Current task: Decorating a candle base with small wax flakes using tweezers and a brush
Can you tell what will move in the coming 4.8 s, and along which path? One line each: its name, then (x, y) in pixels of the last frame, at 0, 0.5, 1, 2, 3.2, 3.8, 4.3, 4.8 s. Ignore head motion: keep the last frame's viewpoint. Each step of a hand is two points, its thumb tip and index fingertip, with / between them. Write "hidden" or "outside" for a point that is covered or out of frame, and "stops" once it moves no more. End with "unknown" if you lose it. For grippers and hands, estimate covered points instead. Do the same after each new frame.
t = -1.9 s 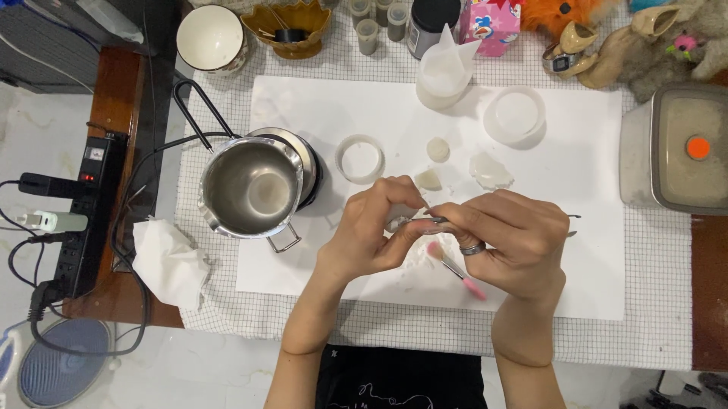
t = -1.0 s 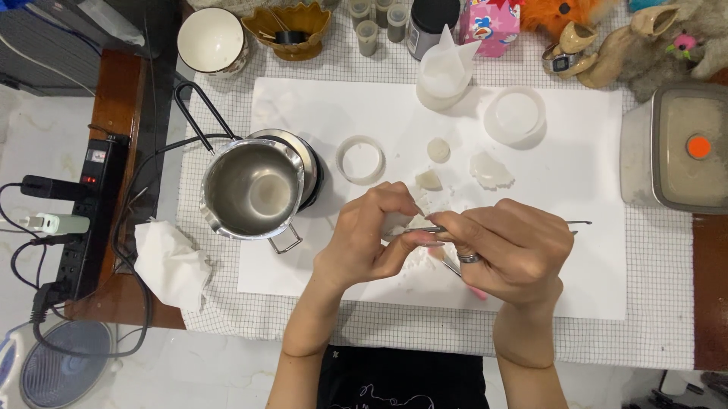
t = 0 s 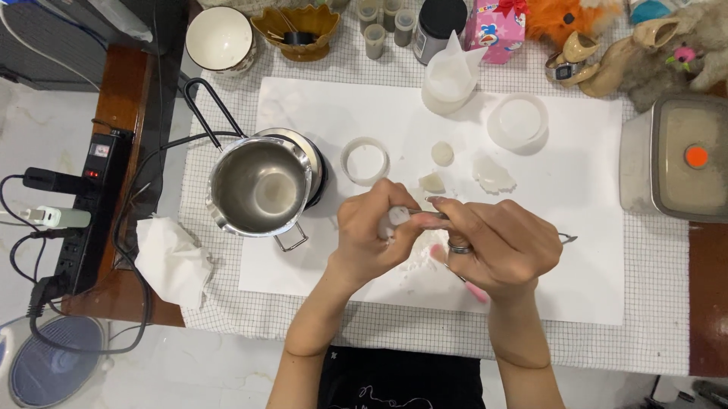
thin metal carving tool: (432, 215) (436, 221) (437, 219) (437, 208) (447, 220) (440, 213) (464, 208) (471, 218)
left hand: (433, 215)/(412, 213) (437, 216)/(418, 196) (433, 219)/(415, 204) (429, 200)/(414, 213) (446, 220)/(437, 212) (428, 209)/(426, 211) (428, 199)/(422, 210) (449, 208)/(431, 215)
right hand: (434, 207)/(436, 207) (446, 211)/(446, 219) (445, 212)/(447, 219) (444, 192)/(437, 200) (454, 210)/(452, 216) (440, 205)/(437, 205) (510, 206)/(479, 196) (487, 208)/(480, 207)

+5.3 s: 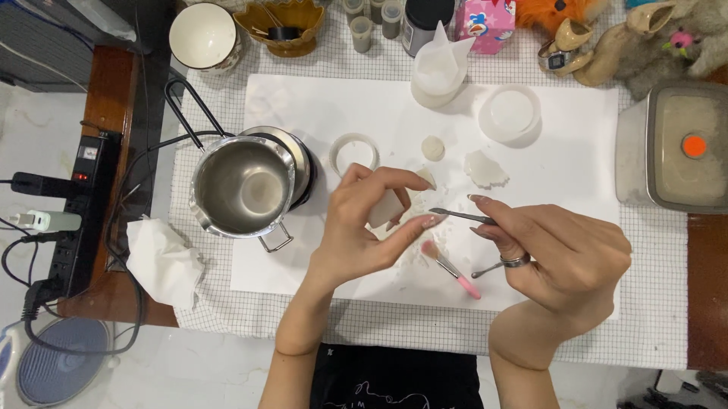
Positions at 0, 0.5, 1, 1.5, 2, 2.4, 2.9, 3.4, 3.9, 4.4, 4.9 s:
thin metal carving tool: (469, 216) (435, 235) (435, 235) (430, 227) (430, 233) (429, 226) (426, 230) (425, 225) (415, 222) (423, 230) (429, 221)
translucent white wax chunk: (384, 209) (399, 219) (397, 229) (376, 213) (394, 228) (381, 232) (382, 219) (377, 232) (364, 206) (386, 228) (386, 226)
left hand: (435, 216)/(424, 190) (441, 243)/(422, 198) (431, 234)/(416, 220) (423, 233)/(393, 190) (424, 236)/(416, 207) (416, 224)/(403, 218) (424, 233)/(402, 190) (412, 223)/(401, 217) (416, 223)/(377, 172) (429, 230)/(417, 194) (429, 222)/(419, 208)
right hand: (483, 220)/(482, 205) (473, 224)/(454, 229) (497, 248)/(448, 225) (473, 218)/(436, 215) (481, 246)/(437, 225) (465, 217)/(433, 218) (470, 223)/(434, 223) (458, 223)/(429, 217) (420, 221)/(422, 213) (437, 226)/(431, 228) (445, 209)/(434, 222)

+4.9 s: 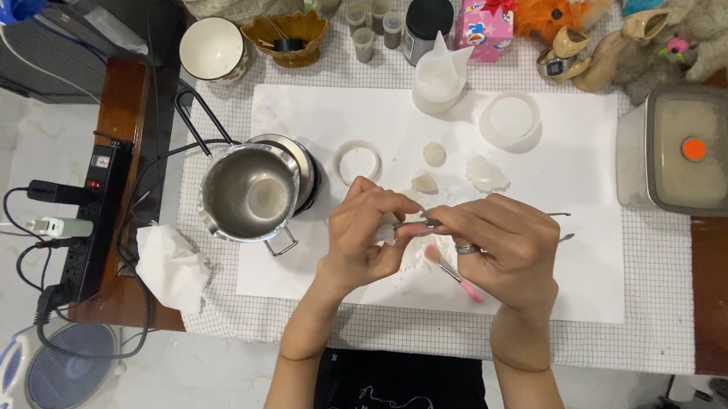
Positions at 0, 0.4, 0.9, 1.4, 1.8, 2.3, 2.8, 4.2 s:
thin metal carving tool: (428, 223) (418, 213) (416, 228) (415, 221) (409, 217) (410, 224) (416, 222) (418, 223)
translucent white wax chunk: (386, 228) (371, 220) (379, 230) (373, 232) (360, 233) (366, 215) (375, 233) (376, 234)
left hand: (428, 223)/(417, 210) (412, 209)/(392, 197) (417, 227)/(408, 204) (414, 219)/(407, 218) (403, 211)/(391, 214) (411, 224)/(393, 189) (417, 224)/(405, 217) (421, 229)/(405, 220)
right hand: (443, 211)/(432, 224) (428, 208)/(422, 218) (423, 222)/(419, 229) (423, 210)/(416, 225) (412, 210)/(405, 219) (420, 218)/(417, 225) (422, 207)/(417, 223) (426, 211)/(423, 224)

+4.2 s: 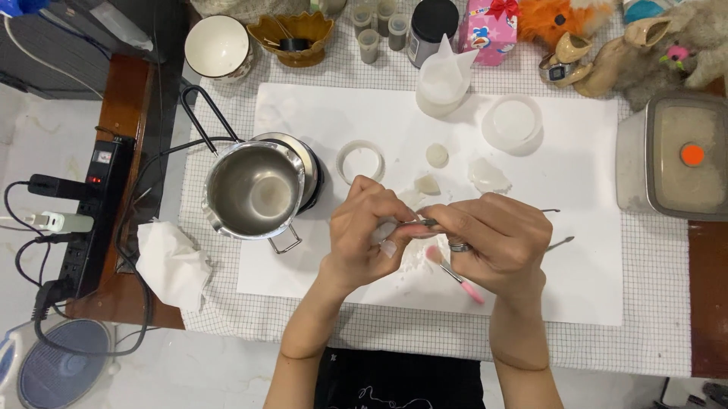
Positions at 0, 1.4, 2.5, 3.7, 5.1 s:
thin metal carving tool: (425, 222) (420, 226) (460, 219) (451, 224) (490, 203)
translucent white wax chunk: (383, 232) (373, 237) (383, 213) (392, 230) (393, 220)
left hand: (428, 228)/(413, 218) (419, 229)/(405, 225) (402, 173)/(384, 190) (448, 239)/(434, 225) (438, 234)/(423, 223)
right hand: (434, 210)/(430, 223) (422, 211)/(417, 223) (499, 201)/(471, 202) (473, 213)/(471, 214) (507, 204)/(503, 194)

